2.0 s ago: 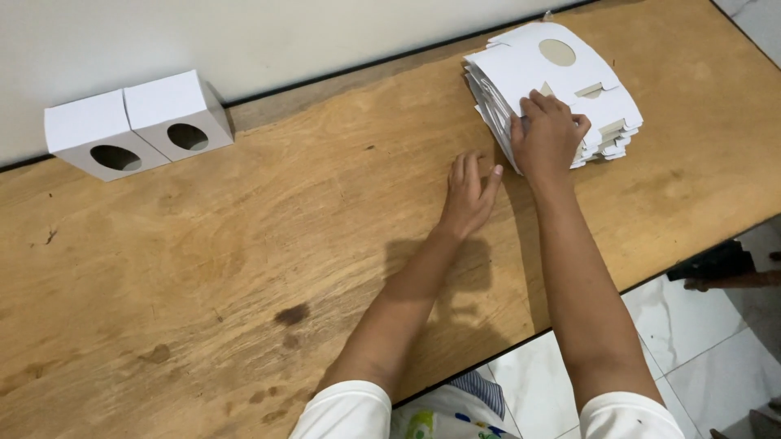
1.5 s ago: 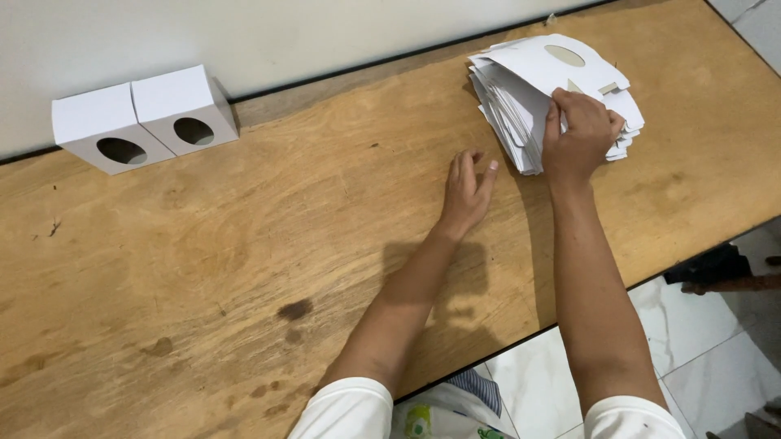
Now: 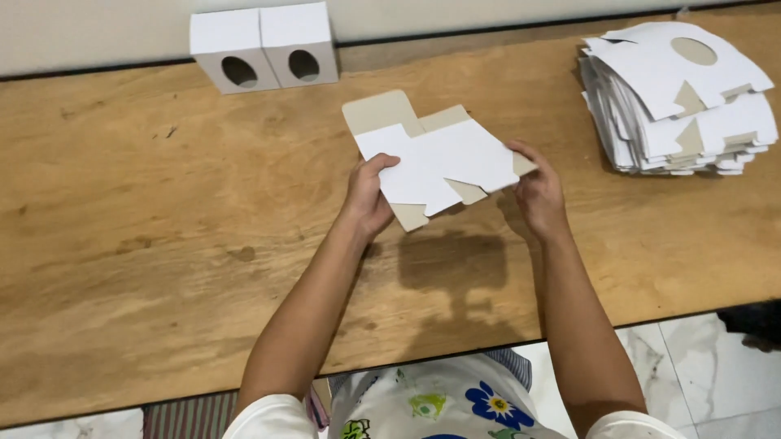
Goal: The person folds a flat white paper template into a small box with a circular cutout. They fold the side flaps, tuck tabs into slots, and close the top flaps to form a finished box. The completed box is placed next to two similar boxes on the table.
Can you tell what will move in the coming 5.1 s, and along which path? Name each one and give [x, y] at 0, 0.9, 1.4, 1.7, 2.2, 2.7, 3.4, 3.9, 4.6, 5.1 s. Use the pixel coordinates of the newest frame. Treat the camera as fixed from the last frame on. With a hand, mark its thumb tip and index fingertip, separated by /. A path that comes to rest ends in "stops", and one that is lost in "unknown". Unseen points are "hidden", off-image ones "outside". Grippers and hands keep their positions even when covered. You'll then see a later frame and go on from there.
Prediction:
white paper box template with oval cutout: [437, 161] [381, 211] [379, 211] [369, 211] [379, 208] [388, 218] [386, 221] [382, 221] [372, 221] [371, 220]
left hand: [400, 156]/[394, 139] [374, 216]/[353, 176] [368, 216]/[343, 183] [363, 205]/[309, 175] [397, 213]/[398, 177] [417, 232]/[407, 191] [415, 229]/[406, 187] [344, 226]/[348, 204] [342, 262]/[343, 201] [358, 228]/[352, 206]
right hand: [502, 169]/[516, 139] [386, 207]/[412, 161] [384, 210]/[414, 147] [383, 209]/[408, 148] [393, 201]/[408, 162] [419, 190]/[414, 184] [427, 220]/[420, 198] [427, 220]/[419, 198] [362, 236]/[355, 195] [362, 249]/[354, 196]

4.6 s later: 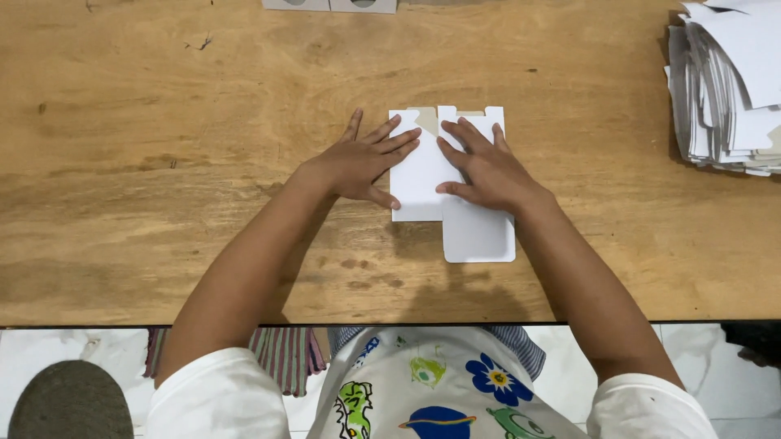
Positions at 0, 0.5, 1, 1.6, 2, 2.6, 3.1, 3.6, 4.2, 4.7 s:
white paper box template with oval cutout: [451, 174] [450, 173] [455, 174] [455, 174] [456, 175] [461, 171] [505, 84] [533, 34] [511, 75] [505, 63]
left hand: [408, 211]/[419, 144] [432, 178]/[427, 152] [486, 200]/[483, 146] [486, 205]/[483, 144] [487, 194]/[483, 143] [480, 166]/[476, 126] [470, 61]/[419, 16] [509, 107]/outside [464, 132]/[423, 18] [442, 62]/[405, 19]
right hand: [435, 188]/[435, 141] [432, 202]/[433, 142] [496, 142]/[494, 132] [500, 181]/[494, 149] [499, 206]/[495, 149] [490, 164]/[521, 121] [556, 96]/[599, 46] [588, 81]/[622, 3] [562, 141]/[630, 48] [572, 99]/[670, 22]

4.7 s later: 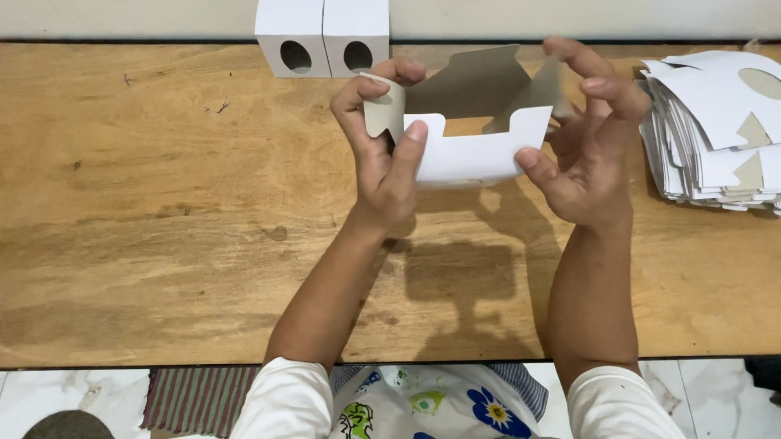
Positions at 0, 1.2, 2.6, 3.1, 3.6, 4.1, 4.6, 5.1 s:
white paper box template with oval cutout: [466, 122] [454, 121] [480, 105] [476, 133] [468, 100] [460, 125] [465, 108] [476, 111]
left hand: [416, 123]/[386, 93] [409, 101]/[381, 74] [470, 140]/[457, 158] [495, 147]/[465, 140] [449, 120]/[420, 127] [445, 115]/[411, 128] [446, 131]/[411, 126] [460, 135]/[427, 134]
right hand: [525, 147]/[585, 91] [475, 161]/[476, 130] [500, 122]/[495, 134] [508, 122]/[502, 143] [509, 111]/[507, 120] [496, 119]/[499, 123] [499, 125]/[502, 130] [478, 132]/[490, 137]

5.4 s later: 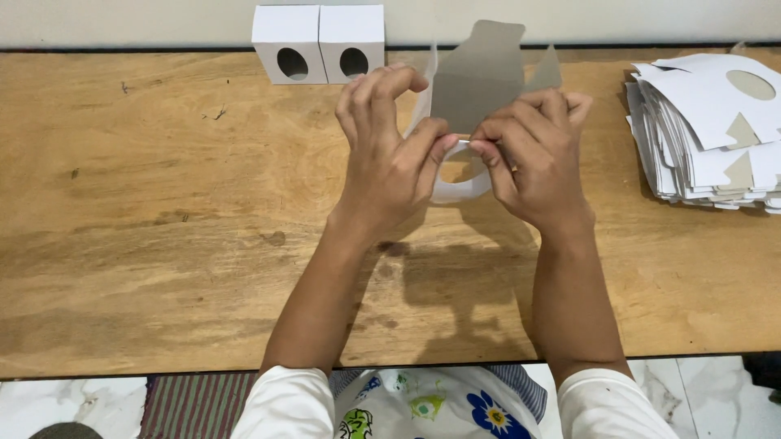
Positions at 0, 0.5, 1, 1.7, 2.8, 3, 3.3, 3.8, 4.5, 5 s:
white paper box template with oval cutout: [476, 112] [455, 94] [462, 89] [492, 59] [490, 111] [495, 108] [486, 92] [463, 104] [461, 101] [465, 98]
left hand: [457, 138]/[437, 136] [443, 126]/[426, 125] [431, 120]/[416, 130] [458, 124]/[449, 98] [480, 167]/[441, 126] [504, 211]/[457, 119] [479, 159]/[431, 112] [460, 138]/[422, 96] [471, 158]/[487, 131] [471, 166]/[474, 141]
right hand: [468, 135]/[479, 141] [491, 117]/[489, 125] [477, 133]/[490, 126] [463, 135]/[463, 135] [586, 97]/[589, 87] [600, 101]/[596, 89] [555, 137]/[574, 93] [477, 148]/[481, 126] [488, 157]/[501, 103] [485, 162]/[493, 119]

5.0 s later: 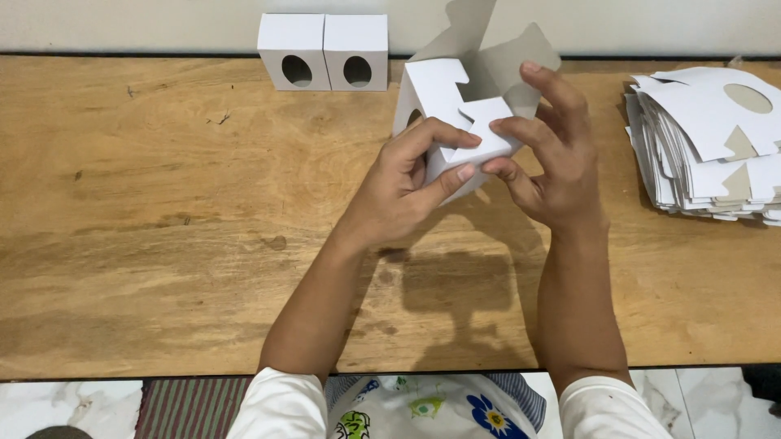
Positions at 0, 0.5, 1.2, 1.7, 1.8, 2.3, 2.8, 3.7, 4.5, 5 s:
white paper box template with oval cutout: [467, 104] [473, 92] [484, 77] [489, 79] [484, 79] [491, 78] [483, 82] [482, 93] [493, 122] [470, 154]
left hand: [473, 170]/[476, 146] [472, 156]/[471, 112] [460, 143]/[467, 142] [462, 142]/[464, 148] [462, 143]/[463, 144] [459, 147]/[458, 153] [468, 158]/[410, 94] [499, 190]/[481, 148] [454, 180]/[424, 82] [451, 190]/[421, 90]
right hand: [486, 166]/[495, 125] [491, 137]/[493, 123] [486, 138]/[488, 133] [511, 134]/[517, 126] [514, 140]/[525, 118] [526, 114]/[519, 133] [518, 131]/[517, 132] [498, 157]/[506, 124] [542, 184]/[556, 112] [526, 200]/[511, 138]

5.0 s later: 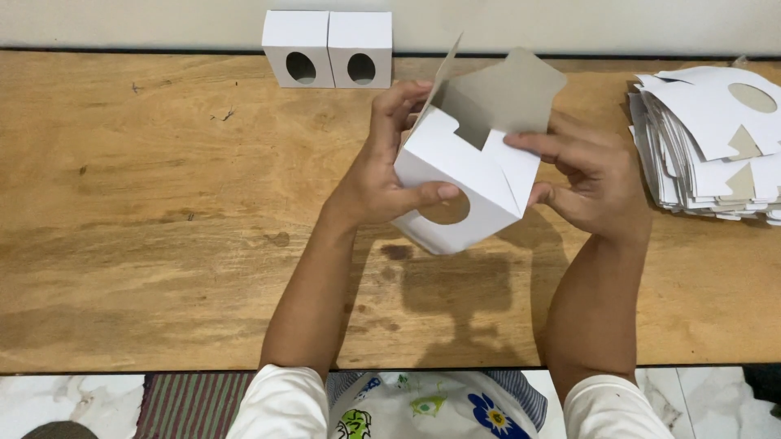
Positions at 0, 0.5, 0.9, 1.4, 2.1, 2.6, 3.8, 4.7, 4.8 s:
white paper box template with oval cutout: [473, 152] [490, 115] [511, 139] [489, 117] [474, 103] [480, 108] [477, 110] [479, 113] [466, 110]
left hand: [454, 189]/[424, 89] [486, 173]/[432, 92] [456, 178]/[436, 100] [447, 165]/[429, 81] [475, 166]/[414, 76] [471, 154]/[430, 99] [469, 177]/[437, 119] [474, 211]/[436, 132] [491, 190]/[418, 120]
right hand: [529, 199]/[514, 137] [503, 177]/[521, 108] [556, 177]/[548, 136] [541, 139]/[531, 120] [489, 162]/[516, 94] [485, 148]/[547, 90] [498, 143]/[538, 148] [494, 150]/[542, 146] [492, 162]/[524, 144]

